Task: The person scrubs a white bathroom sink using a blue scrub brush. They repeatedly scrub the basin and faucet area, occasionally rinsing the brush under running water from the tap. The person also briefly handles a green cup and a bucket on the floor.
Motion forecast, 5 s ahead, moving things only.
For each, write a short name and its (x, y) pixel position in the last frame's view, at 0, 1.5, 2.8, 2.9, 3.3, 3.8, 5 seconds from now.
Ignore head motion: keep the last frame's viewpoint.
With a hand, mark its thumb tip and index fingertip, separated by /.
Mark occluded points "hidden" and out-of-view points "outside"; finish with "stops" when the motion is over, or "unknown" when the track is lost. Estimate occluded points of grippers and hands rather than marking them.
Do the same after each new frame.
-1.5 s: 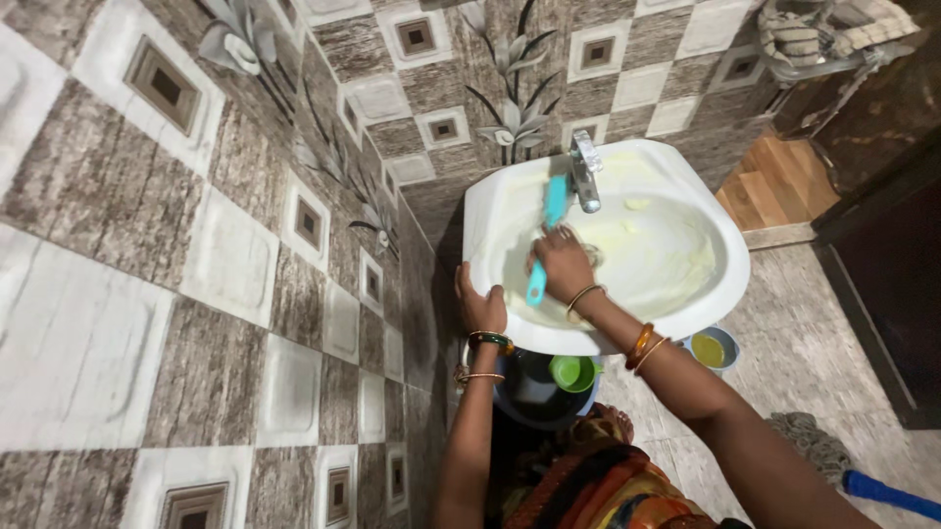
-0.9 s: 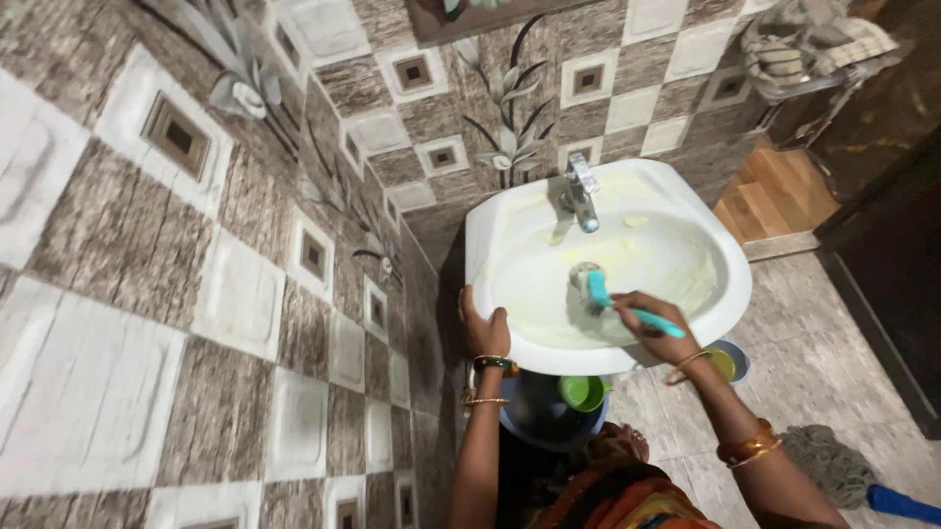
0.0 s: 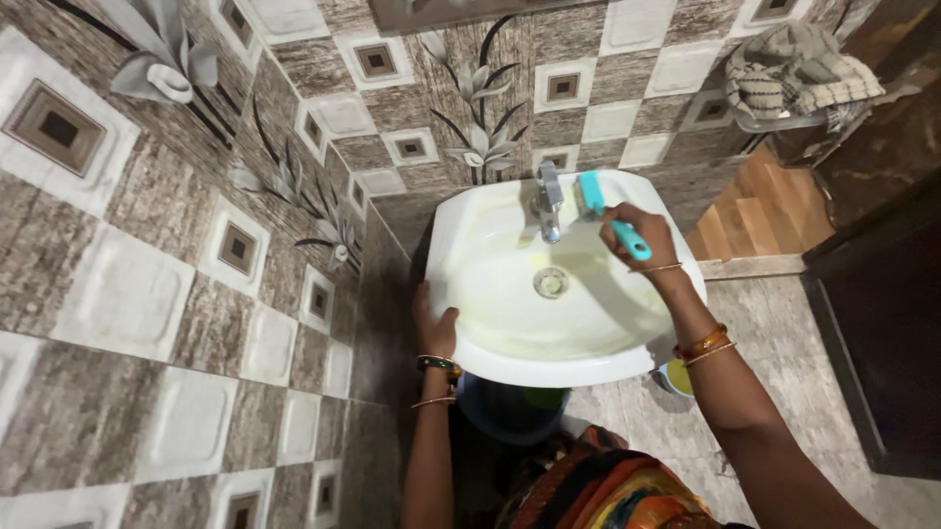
turquoise scrub brush: (612, 219) (562, 252) (553, 261) (547, 265) (597, 268) (576, 277) (644, 292)
left hand: (452, 309)/(425, 283) (442, 318)/(410, 310) (446, 322)/(415, 313) (447, 322)/(416, 314) (446, 323)/(415, 315) (448, 322)/(418, 314) outside
right hand: (610, 233)/(608, 219) (584, 258)/(572, 258) (579, 267)/(568, 271) (570, 270)/(561, 273) (615, 272)/(609, 279) (599, 279)/(576, 283) (623, 400)/(616, 398)

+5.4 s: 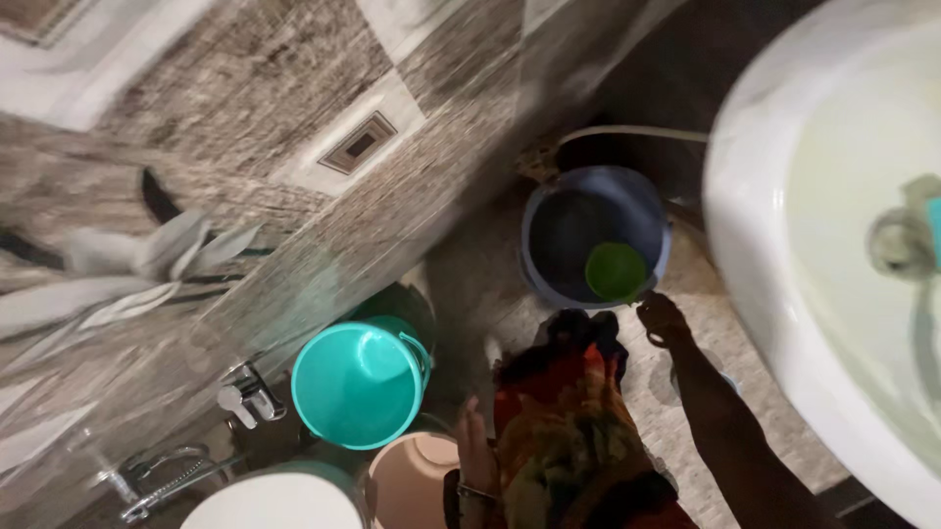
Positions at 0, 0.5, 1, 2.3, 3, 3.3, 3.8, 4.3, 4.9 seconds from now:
turquoise scrub brush: (934, 232) (934, 232) (934, 232) (934, 232) (934, 232) (934, 232) (934, 232) (934, 232) outside
green plastic mug: (616, 272) (661, 302) (689, 360) (716, 483) (809, 449) (819, 429) (931, 371) hidden hidden
left hand: (472, 412)/(472, 400) (531, 467)/(527, 444) (575, 521)/(575, 497) (573, 457)/(565, 445) (630, 481)/(618, 464) (640, 480)/(629, 463) (646, 492)/(638, 473) outside/(714, 515) (765, 423)/(712, 371)
right hand: (630, 301)/(630, 293) (678, 302)/(688, 287) (717, 372)/(724, 370) (713, 498)/(734, 499) (811, 457)/(814, 462) (848, 431)/(852, 438) outside (912, 481)/(917, 478) (837, 370)/(840, 345)

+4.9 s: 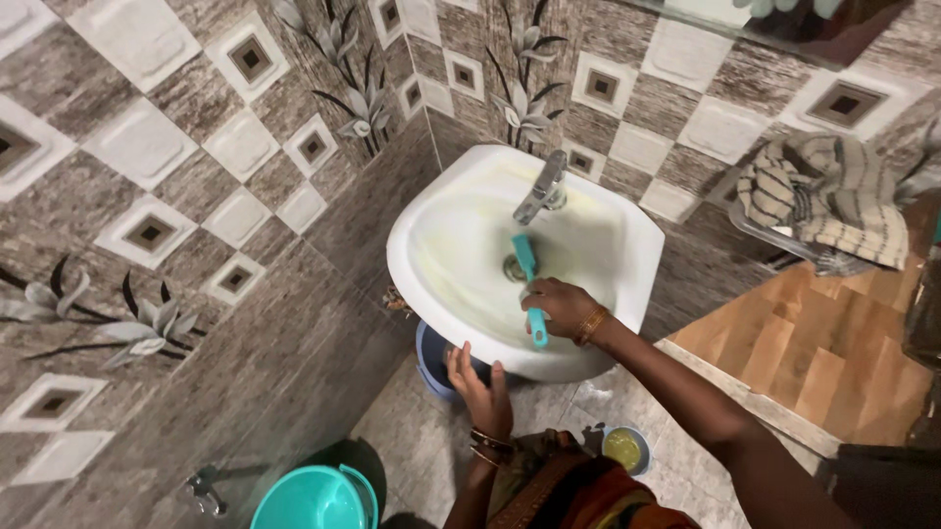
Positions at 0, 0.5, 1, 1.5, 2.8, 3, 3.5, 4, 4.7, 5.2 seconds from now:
turquoise scrub brush: (531, 289) (542, 301) (575, 335) (575, 341) (498, 250) (488, 249) (477, 203) (462, 196) (518, 248) (530, 264)
left hand: (497, 365)/(465, 344) (520, 353)/(462, 334) (507, 359)/(476, 337) (511, 361)/(481, 346) (527, 364)/(481, 358) (497, 380)/(464, 367) (540, 345)/(500, 330) (550, 323)/(496, 306) (523, 324)/(485, 297) (473, 288)/(445, 258)
right hand: (533, 323)/(527, 306) (545, 328)/(540, 306) (578, 340)/(565, 336) (589, 356)/(570, 346) (494, 248)/(495, 255) (489, 255)/(485, 254) (472, 219)/(473, 213) (459, 190)/(467, 193) (544, 236)/(524, 243) (547, 251)/(528, 258)

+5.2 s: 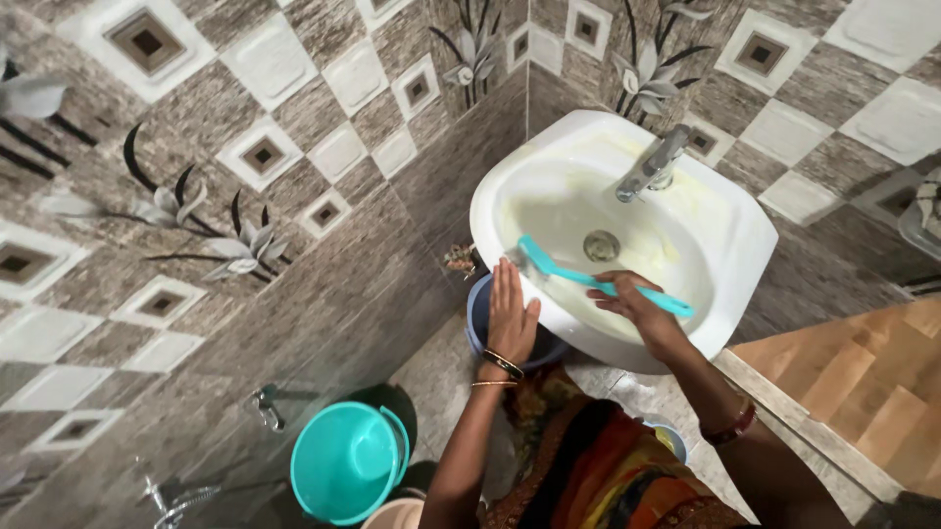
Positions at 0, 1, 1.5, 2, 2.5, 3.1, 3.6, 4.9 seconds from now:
turquoise scrub brush: (600, 284) (564, 263) (637, 309) (636, 338) (573, 391) (488, 397) (550, 435) (711, 329)
left hand: (536, 300)/(510, 264) (486, 260)/(482, 218) (483, 260)/(493, 230) (482, 261)/(501, 239) (486, 252)/(505, 245) (500, 255)/(518, 253) (515, 272)/(528, 270) (532, 291)/(543, 286)
right hand: (624, 276)/(600, 278) (550, 270)/(560, 258) (615, 305)/(618, 306) (611, 332)/(615, 330) (548, 399)/(559, 376) (485, 408)/(487, 398) (550, 424)/(550, 415) (697, 333)/(710, 312)

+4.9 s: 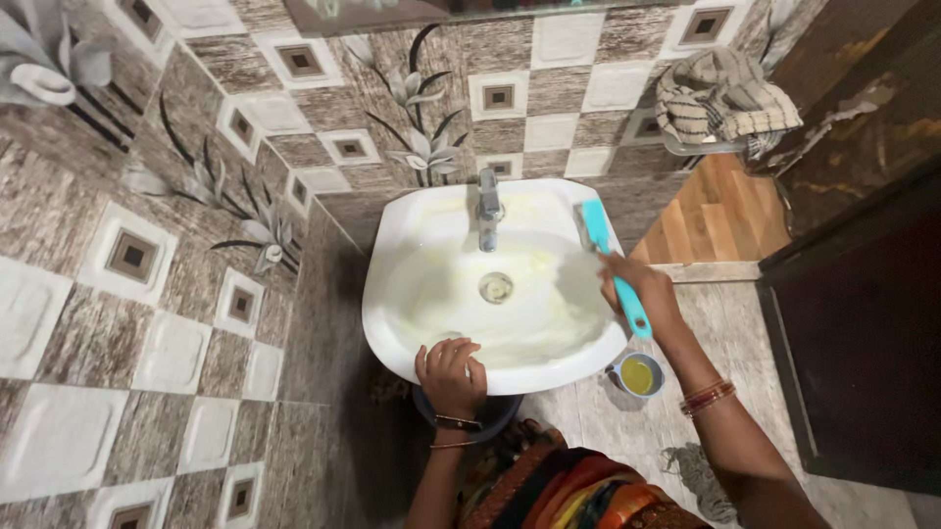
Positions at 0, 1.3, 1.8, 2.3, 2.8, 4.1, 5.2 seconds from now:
turquoise scrub brush: (615, 272) (553, 252) (582, 249) (581, 249) (534, 272) (538, 264) (554, 218)
left hand: (469, 359)/(474, 347) (470, 356)/(475, 348) (468, 357)/(472, 347) (466, 356)/(471, 346) (468, 341)/(465, 329) (471, 330)/(463, 320) (474, 330)/(467, 322)
right hand: (609, 282)/(603, 261) (548, 259)/(546, 252) (576, 257)/(570, 249) (568, 254)/(567, 245) (527, 279)/(524, 274) (531, 272)/(523, 261) (545, 226)/(542, 224)

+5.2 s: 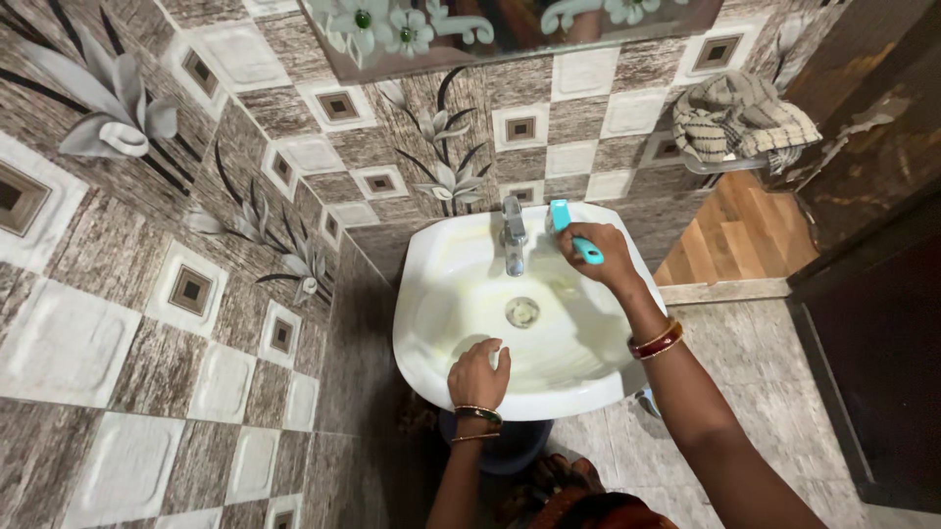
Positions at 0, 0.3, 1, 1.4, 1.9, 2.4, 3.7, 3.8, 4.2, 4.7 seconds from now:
turquoise scrub brush: (573, 235) (614, 269) (555, 238) (602, 245) (594, 272) (613, 304) (624, 296) (620, 296) (580, 287) (550, 296)
right hand: (565, 244)/(562, 243) (610, 277)/(603, 274) (548, 247)/(546, 249) (595, 256)/(592, 253) (587, 279)/(583, 276) (596, 318)/(600, 299) (633, 305)/(611, 300) (632, 306)/(612, 299) (591, 297)/(572, 291) (560, 306)/(543, 297)

